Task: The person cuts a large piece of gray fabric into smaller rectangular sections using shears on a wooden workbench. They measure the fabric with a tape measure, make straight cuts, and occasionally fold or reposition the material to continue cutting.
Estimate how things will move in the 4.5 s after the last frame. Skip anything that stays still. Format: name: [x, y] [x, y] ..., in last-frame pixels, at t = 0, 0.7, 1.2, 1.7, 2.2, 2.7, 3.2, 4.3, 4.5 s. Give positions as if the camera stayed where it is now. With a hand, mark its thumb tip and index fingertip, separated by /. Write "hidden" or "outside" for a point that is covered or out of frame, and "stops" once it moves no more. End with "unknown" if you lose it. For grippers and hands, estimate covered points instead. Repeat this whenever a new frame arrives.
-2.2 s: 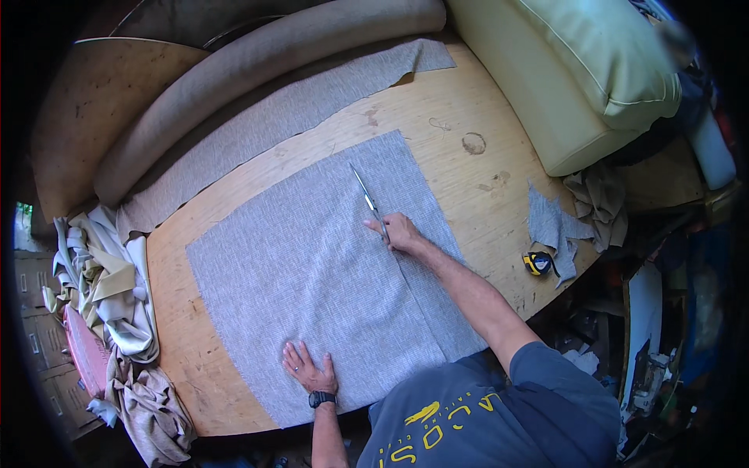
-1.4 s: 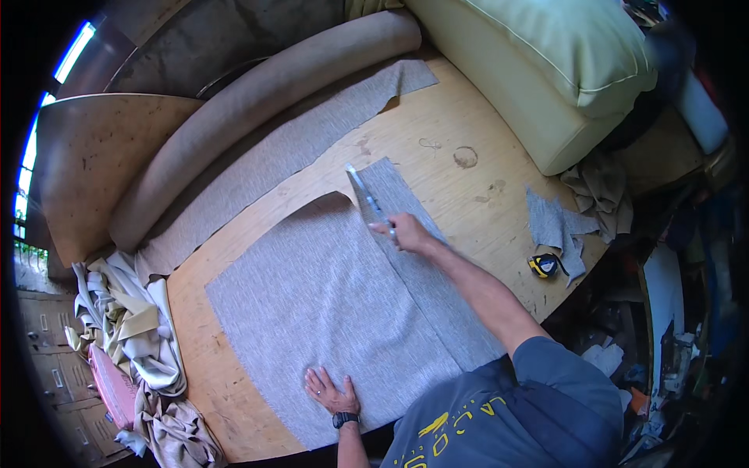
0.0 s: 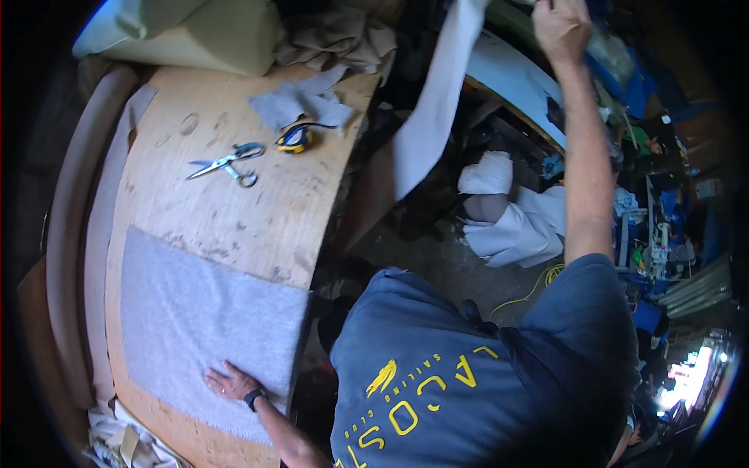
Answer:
large gray fabric piece: [205, 328] [203, 329] [202, 338] [125, 336] [186, 320] [164, 310] [188, 312] [204, 289] [191, 285]
left hand: [224, 362]/[207, 370] [228, 360]/[224, 362] [265, 414]/[266, 416] unknown
right hand: [542, 1]/outside [334, 288]/[333, 264] [338, 307]/[350, 306] unknown

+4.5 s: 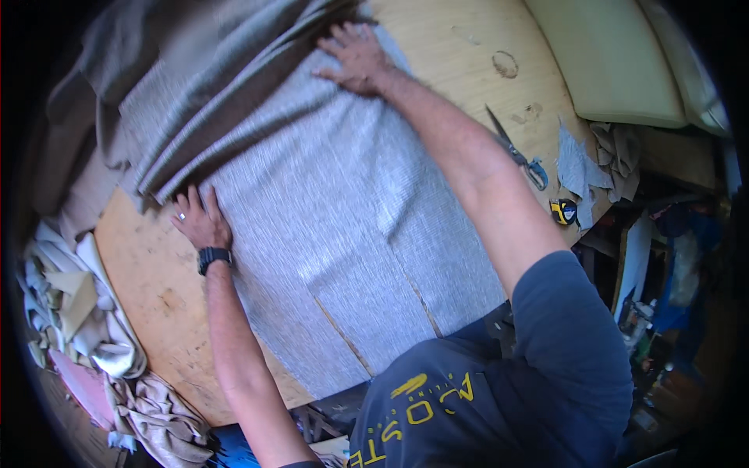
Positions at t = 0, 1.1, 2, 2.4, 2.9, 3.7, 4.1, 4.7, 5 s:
metal fabric shears: [516, 154] [516, 154] [514, 227] [497, 304] [444, 347] [440, 346] [424, 344] [457, 349] [452, 356]
large gray fabric piece: [328, 193] [351, 229] [345, 230] stops
left hand: [210, 191]/[193, 184] [394, 360]/[387, 347] [432, 344]/[436, 329] [440, 335]/[438, 318] [439, 335]/[440, 327] [437, 339]/[439, 331] [421, 330]/[423, 324] [423, 336]/[432, 321] [417, 338]/[431, 324]
right hand: [317, 73]/[322, 36] [454, 321]/[458, 301] [514, 238]/[505, 236] [476, 324]/[482, 321] [463, 359]/[465, 354] [448, 352]/[453, 348] [445, 366]/[458, 350] [446, 367]/[456, 366] [448, 371]/[461, 370]

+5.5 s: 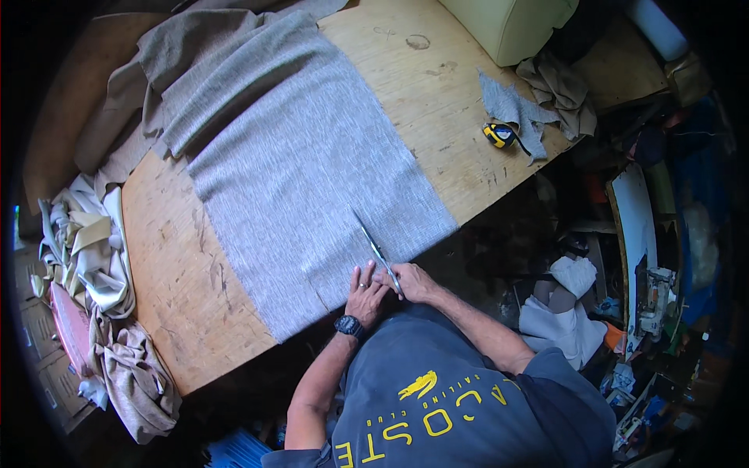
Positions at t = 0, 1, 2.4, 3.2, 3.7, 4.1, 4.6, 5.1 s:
metal fabric shears: [376, 249] [358, 214] [319, 145] [346, 307] [321, 284] [311, 265] [301, 245] [282, 215]
left hand: [379, 295]/[390, 281] [377, 295]/[388, 271] [379, 295]/[389, 271] [325, 314]/[317, 301] [322, 318]/[316, 309] stops
right hand: [377, 277]/[388, 282] [357, 242]/[379, 251] [311, 162]/[333, 183] [352, 324]/[375, 336] [321, 312]/[340, 320] [310, 292]/[331, 303] [297, 268]/[320, 282] [279, 236]/[298, 250]

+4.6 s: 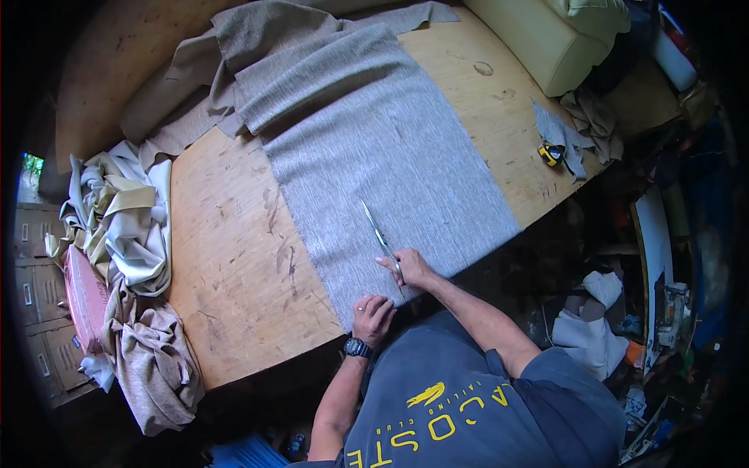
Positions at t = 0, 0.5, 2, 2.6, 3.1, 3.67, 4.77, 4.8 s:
metal fabric shears: [380, 236] [365, 205] [508, 258] [456, 280] [432, 244] [426, 225] [407, 173] [405, 170]
left hand: [392, 312]/[391, 302] [392, 312]/[391, 304] [411, 339]/[410, 332] [407, 276]/[400, 254] [404, 278]/[398, 257] unknown
right hand: [375, 258]/[393, 274] [360, 225]/[376, 241] [511, 285]/[518, 279] [462, 307]/[473, 321] [430, 269]/[445, 283] [423, 248]/[435, 266] [402, 189]/[418, 209] [401, 186]/[417, 208]

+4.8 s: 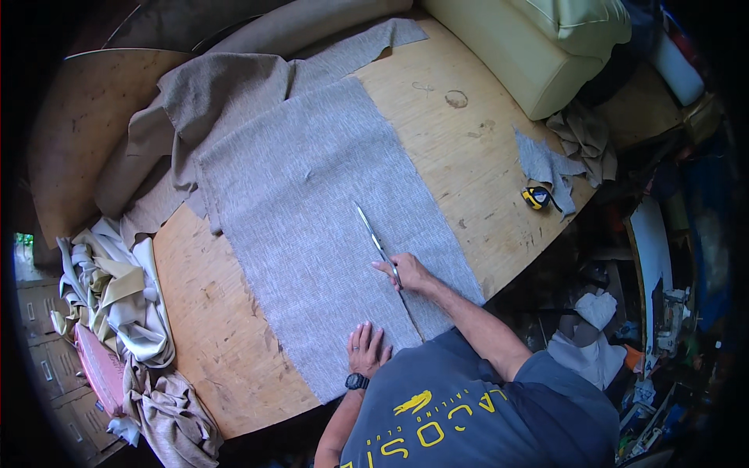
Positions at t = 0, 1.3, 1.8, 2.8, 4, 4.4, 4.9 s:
metal fabric shears: [376, 241] [391, 386] [362, 345] [336, 301] [302, 249] [326, 265] [433, 228]
left hand: [388, 348]/[380, 330] [345, 371]/[338, 358] [343, 371]/[338, 360] [345, 374]/[340, 363] [350, 376]/[341, 364] [353, 373]/[334, 359] [357, 338]/[351, 333]
right hand: [372, 261]/[392, 278] [393, 403]/[410, 409] [358, 366]/[377, 373] [332, 322]/[352, 335] [298, 270]/[319, 285] [333, 295]/[352, 290] [450, 256]/[453, 247]

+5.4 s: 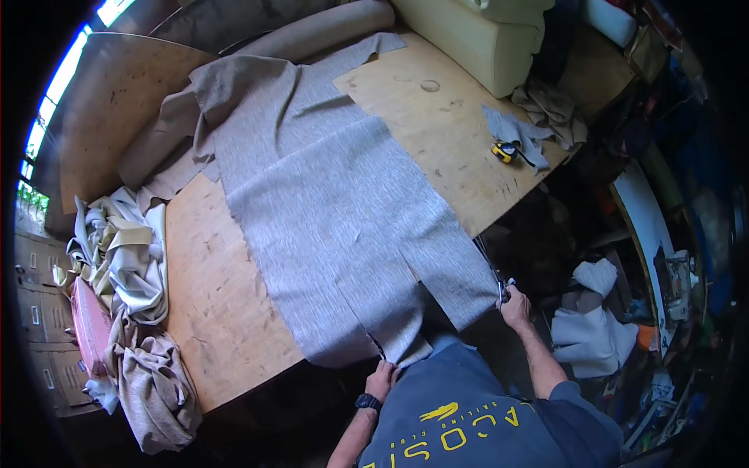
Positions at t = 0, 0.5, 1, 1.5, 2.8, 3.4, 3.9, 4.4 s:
metal fabric shears: [495, 273] [443, 252] [406, 113] [408, 105] [453, 173] hidden hidden hidden
large gray fabric piece: [351, 234] [328, 209] [333, 208] [332, 220] [349, 252] stops
left hand: [399, 370]/[393, 368] [327, 303]/[318, 294] [299, 157]/[286, 142] [287, 103]/[270, 98] [309, 299]/[286, 288] [291, 312]/[281, 302] unknown
right hand: [496, 298]/[504, 294] [442, 283]/[459, 279] [410, 133]/[427, 113] [405, 124]/[422, 104] [450, 200]/[472, 178] [443, 189]/[463, 166] unknown

